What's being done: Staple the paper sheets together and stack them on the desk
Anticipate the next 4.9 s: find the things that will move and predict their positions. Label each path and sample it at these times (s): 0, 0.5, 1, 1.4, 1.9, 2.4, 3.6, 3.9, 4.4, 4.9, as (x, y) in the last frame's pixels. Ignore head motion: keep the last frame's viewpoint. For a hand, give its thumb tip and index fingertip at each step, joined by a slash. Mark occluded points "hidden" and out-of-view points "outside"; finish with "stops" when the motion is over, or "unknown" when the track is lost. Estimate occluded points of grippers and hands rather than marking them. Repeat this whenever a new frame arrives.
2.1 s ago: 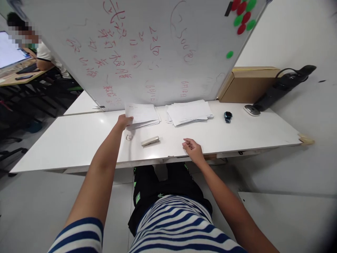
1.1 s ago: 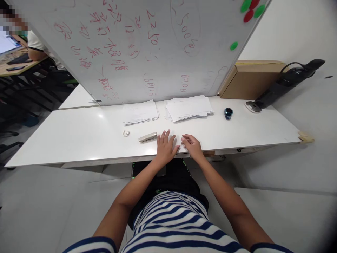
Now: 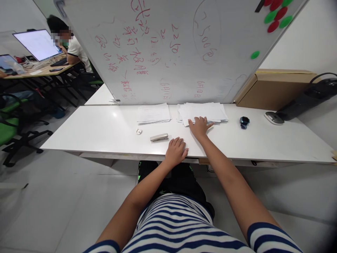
white printed paper sheets: (203, 112) (202, 112) (204, 113) (191, 148) (192, 147) (189, 142) (194, 153) (191, 147) (185, 142) (192, 152)
left hand: (187, 150)/(187, 145) (187, 150)/(187, 145) (186, 147)/(187, 142) (181, 147)/(182, 143) (177, 145)/(179, 144) (174, 144)/(175, 144) (194, 166)/(194, 161) (175, 142)/(174, 142) (164, 137)/(162, 142) (178, 144)/(172, 153)
right hand: (191, 120)/(194, 119) (194, 118)/(193, 118) (197, 121)/(196, 120) (182, 166)/(180, 160) (208, 149)/(210, 143) (200, 149)/(199, 146) (196, 168)/(198, 176) (204, 166)/(200, 170) (198, 165)/(194, 165) (201, 168)/(197, 169)

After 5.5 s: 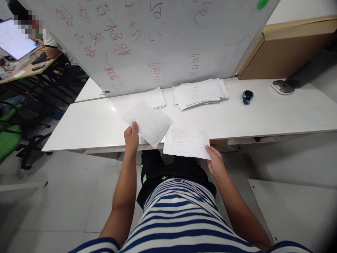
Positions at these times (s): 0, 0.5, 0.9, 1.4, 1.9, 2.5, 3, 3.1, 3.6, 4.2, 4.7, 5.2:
white printed paper sheets: (174, 137) (185, 142) (183, 145) (179, 155) (170, 140) (169, 129) (179, 140) (186, 142) (183, 143) stops
left hand: (135, 122)/(132, 134) (178, 148)/(174, 148) (167, 143)/(167, 142) (161, 153)/(166, 150) (155, 143)/(159, 137) (159, 130)/(159, 128) (158, 128)/(157, 122) (156, 126)/(154, 119) (157, 124)/(159, 126) (165, 113)/(164, 112) (166, 115)/(165, 114) (167, 116)/(166, 115)
right hand: (205, 146)/(203, 145) (206, 146)/(199, 145) (200, 146)/(198, 145) (194, 154)/(192, 156) (186, 140)/(184, 135) (178, 134)/(178, 131) (191, 145)/(191, 143) (197, 146)/(197, 147) (194, 145)/(194, 145) stops

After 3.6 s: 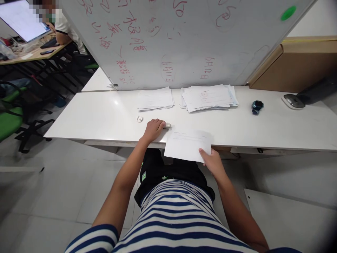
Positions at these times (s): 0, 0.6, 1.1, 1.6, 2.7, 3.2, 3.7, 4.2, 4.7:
left hand: (164, 123)/(165, 126) (174, 113)/(172, 112) (174, 115)/(172, 114) (175, 116)/(173, 115) (176, 118)/(173, 116) (176, 118)/(173, 116) (175, 118)/(175, 115) (173, 117)/(173, 114) (173, 113)/(173, 114)

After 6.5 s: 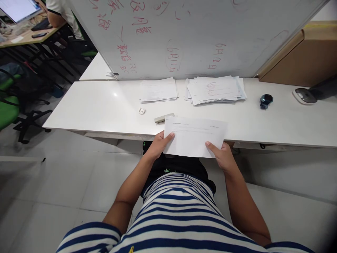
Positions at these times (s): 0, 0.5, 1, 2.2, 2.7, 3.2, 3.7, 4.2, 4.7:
white printed paper sheets: (194, 137) (193, 137) (194, 138) (158, 89) stops
red-stamped paper sheets: (214, 89) (214, 89) (214, 89) (214, 89) (214, 89) (214, 89) (217, 85) (220, 82) (218, 89)
left hand: (174, 133)/(176, 130) (174, 134)/(176, 131) (174, 134)/(176, 132) (152, 84)/(144, 76) (204, 98)/(204, 92) (206, 99)/(204, 95) (208, 93)/(204, 97) (206, 91)/(206, 93) (209, 91)/(205, 92)
right hand: (206, 142)/(205, 140) (206, 142)/(205, 140) (206, 142)/(205, 140) (210, 116)/(206, 117) stops

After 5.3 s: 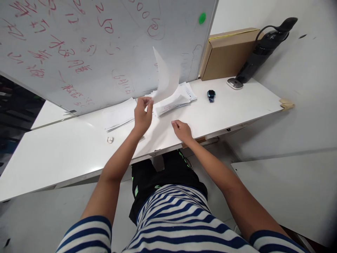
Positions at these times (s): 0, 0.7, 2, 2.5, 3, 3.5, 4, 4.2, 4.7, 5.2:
red-stamped paper sheets: (165, 81) (168, 138) (156, 144) (170, 150) (165, 147) (167, 148) (161, 147) (160, 149) (168, 149) (167, 151)
left hand: (152, 103)/(152, 103) (158, 162)/(159, 159) (139, 149)/(140, 145) (174, 168)/(168, 148) (143, 145)/(138, 137) (170, 167)/(164, 146) (134, 148)/(139, 150) (122, 148)/(127, 150) (156, 161)/(156, 153) (142, 165)/(135, 160)
right hand: (174, 122)/(172, 124) (175, 127)/(174, 125) (170, 151)/(168, 151) (178, 159)/(179, 164) (182, 155)/(181, 161) (178, 158)/(182, 163) (180, 157)/(185, 163) (181, 158)/(185, 164) (189, 147)/(179, 152) (182, 151)/(181, 150)

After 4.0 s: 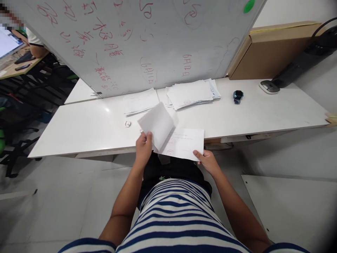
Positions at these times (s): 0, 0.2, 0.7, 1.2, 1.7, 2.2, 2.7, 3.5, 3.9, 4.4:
red-stamped paper sheets: (175, 138) (175, 139) (182, 142) (180, 143) (171, 147) (167, 132) (175, 139) (178, 140) stops
left hand: (152, 133)/(155, 137) (141, 130)/(144, 133) (170, 149)/(171, 142) (156, 151)/(148, 145) (162, 154)/(164, 151) (154, 136)/(155, 132) (160, 141)/(162, 138) (150, 125)/(153, 125) (154, 115)/(157, 118) (157, 117)/(152, 110)
right hand: (194, 152)/(197, 159) (194, 152)/(197, 160) (205, 143)/(192, 147) (197, 146)/(195, 145) (188, 149)/(186, 147) (175, 137)/(176, 134) (184, 145)/(186, 142) (187, 143)/(188, 143) stops

